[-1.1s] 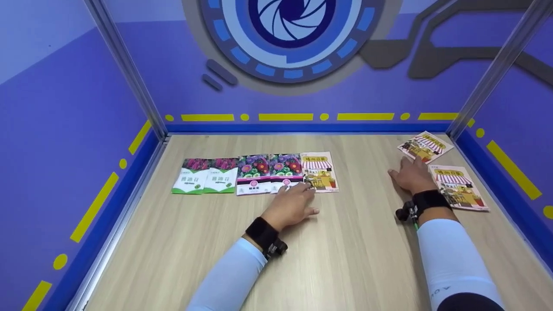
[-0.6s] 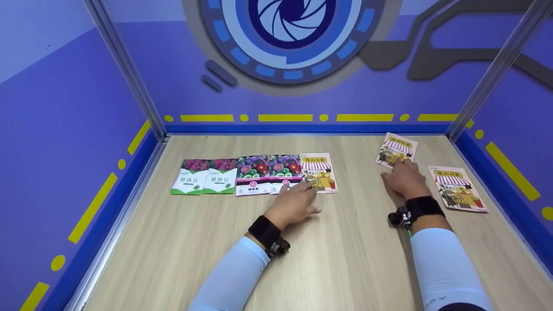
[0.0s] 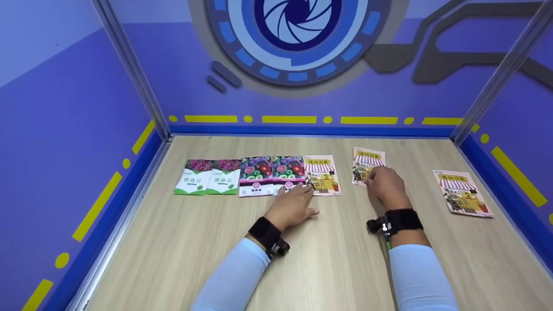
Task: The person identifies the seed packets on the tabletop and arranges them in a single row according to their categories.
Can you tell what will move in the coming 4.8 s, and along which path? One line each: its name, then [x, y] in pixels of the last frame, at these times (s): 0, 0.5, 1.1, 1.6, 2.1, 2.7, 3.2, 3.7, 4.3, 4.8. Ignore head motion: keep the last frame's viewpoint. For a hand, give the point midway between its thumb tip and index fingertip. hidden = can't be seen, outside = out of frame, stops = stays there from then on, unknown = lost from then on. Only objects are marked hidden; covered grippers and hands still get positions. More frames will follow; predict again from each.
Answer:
pink seed packet with striped shop illustration: [368, 167] [360, 171] [354, 174] stops
pink seed packet with striped shop illustration: [462, 194] [462, 194] [462, 194] [462, 194] [462, 194] [463, 193] [463, 192] [432, 183] [400, 172] [389, 172]
left hand: [319, 203] [319, 204] [319, 207] [319, 207] [319, 210] [322, 210] [335, 216] [335, 215] [330, 212] [326, 216]
right hand: [371, 185] [363, 186] [358, 188] [356, 188] [369, 183] [443, 189] [448, 201] unknown

